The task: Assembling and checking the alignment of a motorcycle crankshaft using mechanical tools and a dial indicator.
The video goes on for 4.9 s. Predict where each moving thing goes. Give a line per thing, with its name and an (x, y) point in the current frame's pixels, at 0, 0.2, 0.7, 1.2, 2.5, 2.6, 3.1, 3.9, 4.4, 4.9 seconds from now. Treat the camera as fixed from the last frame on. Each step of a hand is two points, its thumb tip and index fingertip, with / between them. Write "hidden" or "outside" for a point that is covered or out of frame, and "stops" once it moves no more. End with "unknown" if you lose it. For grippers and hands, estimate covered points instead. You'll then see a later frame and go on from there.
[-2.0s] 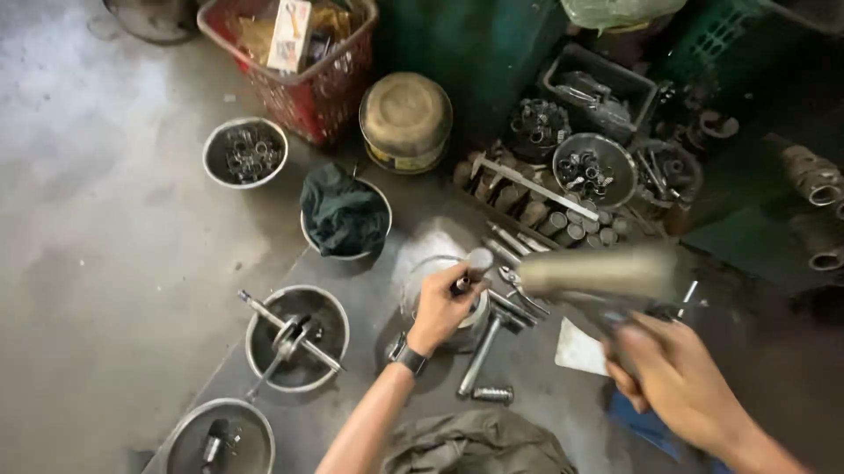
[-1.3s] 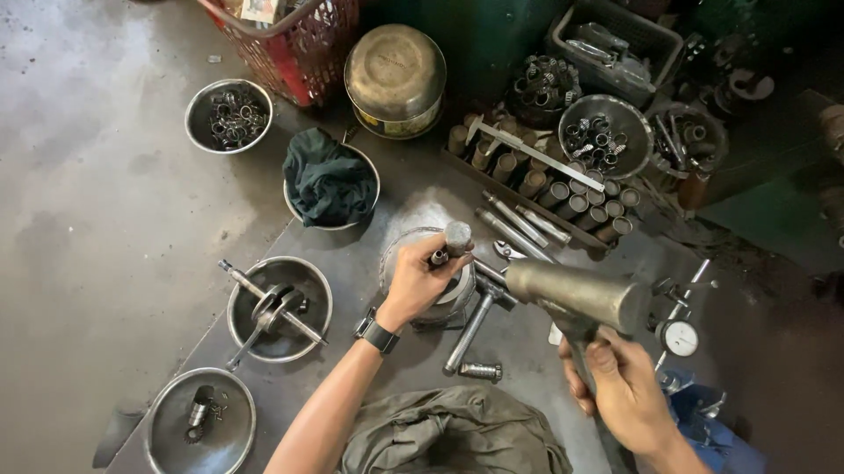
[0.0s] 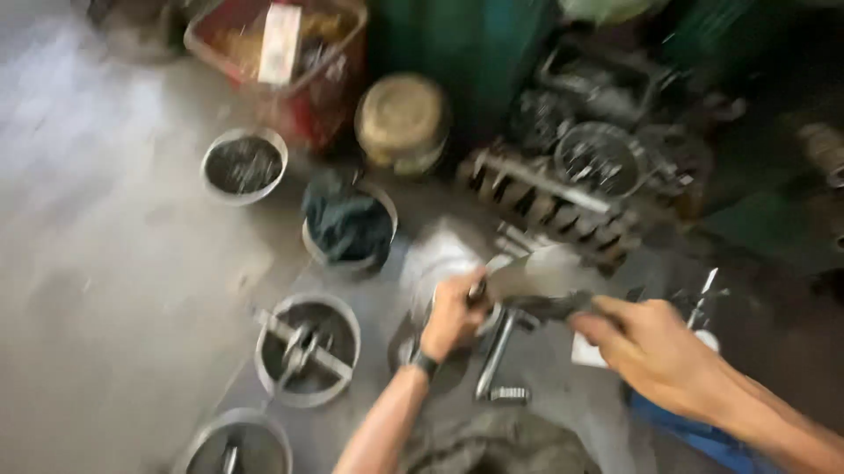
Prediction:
large steel hammer: (564, 298) (621, 348) (552, 377) (559, 385) (559, 385) (559, 385) (559, 385) (559, 385) (559, 385) (531, 377)
steel drift punch: (480, 286) (501, 272) (460, 273) (400, 376) (421, 348) (421, 348) (415, 360) (408, 378) (459, 283) (501, 247)
crankshaft with splined shaft: (459, 311) (467, 287) (479, 288) (479, 288) (373, 279) (376, 287) (500, 325) (485, 279) (508, 283) (486, 282)
left hand: (488, 296)/(487, 271) (504, 289)/(499, 267) (501, 283)/(502, 255) (408, 379)/(392, 374) (305, 269)/(353, 252) (311, 272)/(360, 261) (422, 281)/(503, 309) (406, 389)/(414, 394) (490, 308)/(486, 274) (511, 270)/(508, 257)
right hand: (576, 324)/(602, 354) (613, 364)/(601, 374) (546, 400)/(556, 388) (516, 378)/(519, 363) (463, 379)/(458, 370) (461, 372)/(453, 360) (522, 329)/(522, 307) (470, 269)/(485, 265) (551, 305)/(556, 295) (533, 396)/(545, 386)

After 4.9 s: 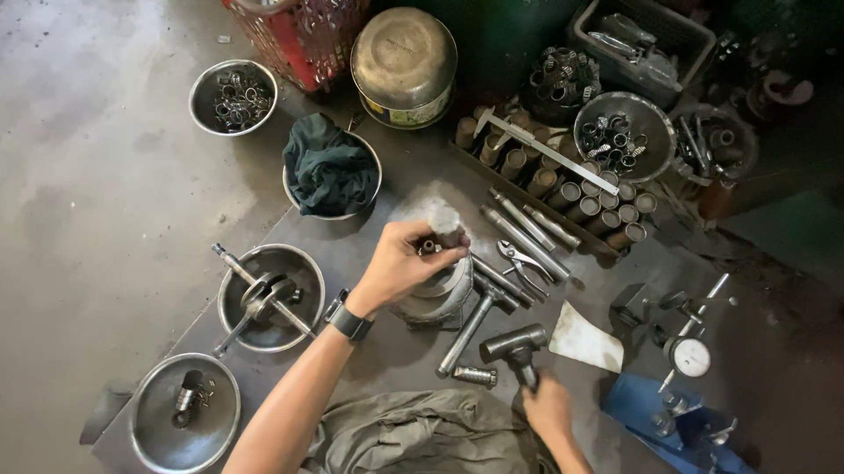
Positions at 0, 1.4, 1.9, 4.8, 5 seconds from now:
large steel hammer: (524, 370) hidden (580, 337) (493, 344) (493, 344)
steel drift punch: (447, 229) (448, 248) (453, 232) (409, 359) (409, 359)
crankshaft with splined shaft: (434, 266) (417, 264) (427, 253) (317, 306) (349, 310)
left hand: (460, 253)/(459, 239) (452, 270)/(453, 244) (457, 258)/(457, 238) (245, 301)/(280, 265) (277, 301)/(310, 271)
right hand: (527, 389)/(540, 380) (553, 261)/(555, 284) (587, 365)/(584, 384) (446, 360)/(444, 337) (423, 344)/(432, 292)

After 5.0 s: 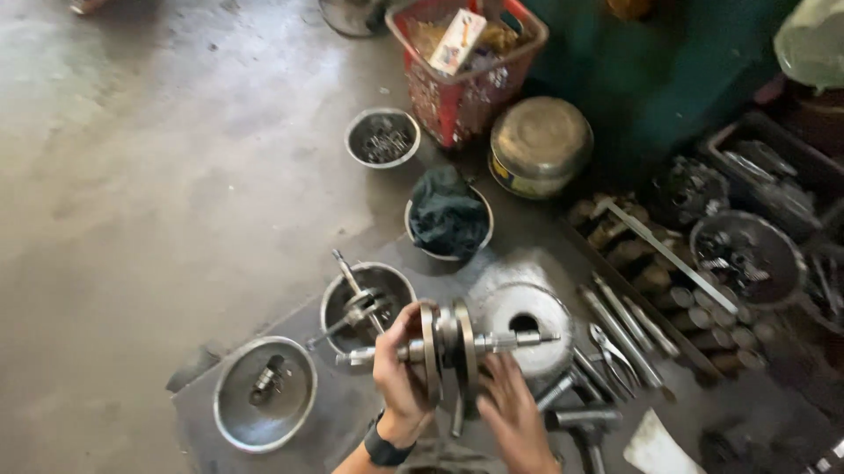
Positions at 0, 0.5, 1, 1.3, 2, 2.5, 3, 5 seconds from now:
large steel hammer: (583, 435) (583, 435) (590, 449) (594, 455) (601, 469) outside outside (569, 366)
crankshaft with splined shaft: (446, 350) (461, 359) (514, 382) (535, 348) (528, 332) stops
olive green cloth: (448, 459) (448, 459) (448, 459) (448, 459) (448, 459) (448, 459) (448, 459) outside
left hand: (393, 322)/(427, 304) (416, 334)/(445, 320) (473, 350)/(503, 335) (490, 346)/(494, 326) (426, 397)/(430, 396) (501, 466)/(496, 454) (493, 465)/(489, 454) unknown
right hand: (484, 406)/(504, 358) (479, 429)/(498, 363) (551, 342)/(536, 340) (563, 312)/(553, 312) outside outside outside outside

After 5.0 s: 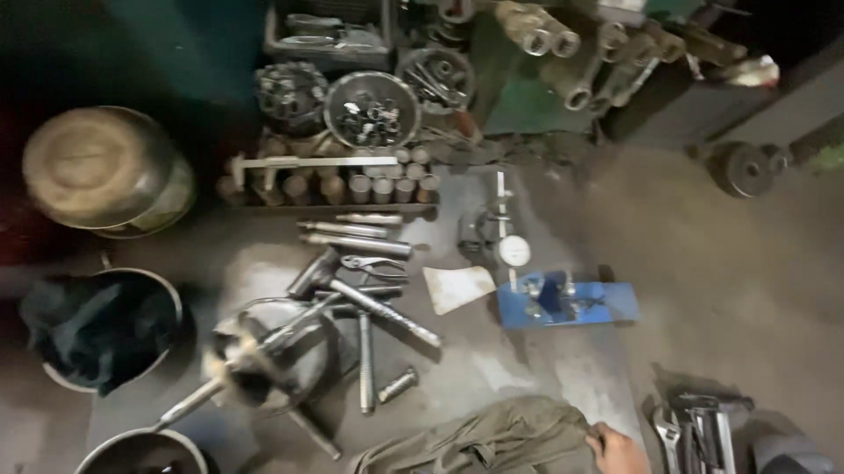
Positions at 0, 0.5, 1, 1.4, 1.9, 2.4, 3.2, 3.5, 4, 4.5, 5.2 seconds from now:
blue roller truing stand: (567, 303) (567, 303) (567, 303) (567, 303) (567, 303) (591, 311) (595, 319) (594, 322) (601, 328) (601, 328) (592, 323)
olive green cloth: (481, 441) (504, 436) (534, 428) (496, 424) (548, 427) (600, 425) (600, 425) (600, 425) (566, 456) outside outside

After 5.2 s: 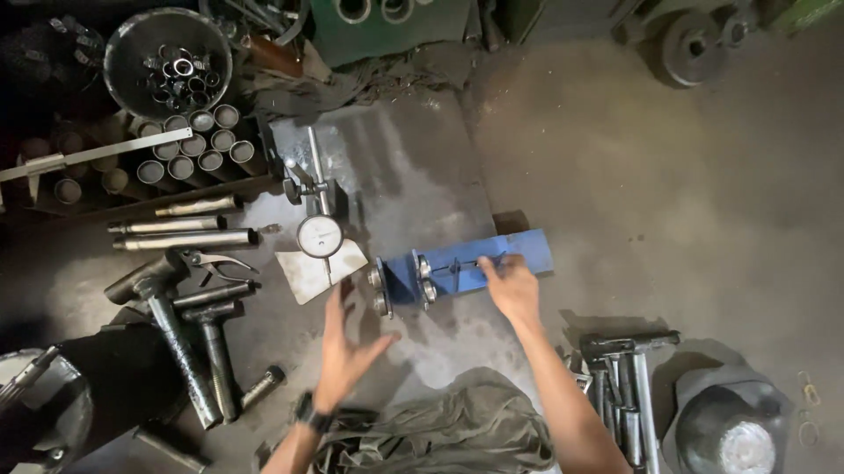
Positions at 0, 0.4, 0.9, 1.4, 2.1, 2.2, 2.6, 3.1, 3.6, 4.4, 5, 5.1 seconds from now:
crankshaft with splined shaft: (13, 395) (13, 395) (13, 395) (13, 395) (13, 395) (13, 395) (13, 395) outside (178, 417) (428, 305) (409, 292) (408, 290)
blue roller truing stand: (462, 270) (451, 267) (458, 267) (460, 267) (456, 269) (462, 263) (432, 271) (466, 279) stops
left hand: (393, 339)/(340, 286) (403, 307)/(380, 249) (401, 309)/(377, 252) (401, 312)/(377, 254) (397, 340)/(356, 277) (349, 390)/(322, 340) outside outside outside (436, 346)/(405, 328) (422, 327)/(403, 310) (423, 346)/(407, 324)
right hand: (486, 265)/(506, 268) (505, 248)/(509, 235) (442, 285)/(442, 250) (427, 294)/(421, 256) (446, 289)/(439, 241) (476, 273)/(471, 228) (458, 292)/(437, 265) (343, 355)/(321, 328) (237, 440)/(234, 407) (474, 314)/(461, 292) (452, 296)/(448, 279) (452, 298)/(448, 280)

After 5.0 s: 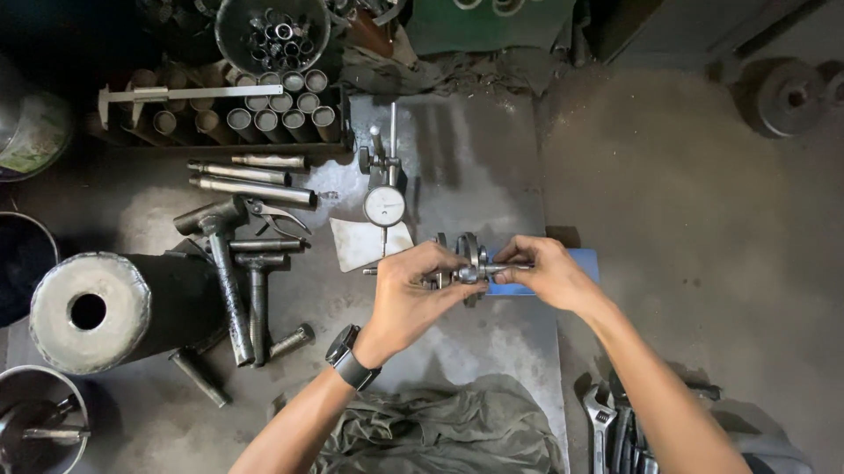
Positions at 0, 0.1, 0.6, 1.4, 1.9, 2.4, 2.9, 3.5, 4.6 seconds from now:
left hand: (477, 292)/(462, 273) (472, 310)/(463, 285) (440, 361)/(434, 337) (407, 283)/(419, 269) (407, 284)/(419, 271) (411, 288)/(418, 272) (413, 286)/(418, 273) (415, 288)/(420, 271) (421, 295)/(416, 266)
right hand: (500, 280)/(499, 265) (500, 283)/(499, 265) (550, 244)/(534, 251) (507, 284)/(501, 283) (462, 290)/(461, 257) (463, 291)/(461, 256) (463, 294)/(462, 256) (466, 291)/(463, 258) (520, 293)/(519, 281)

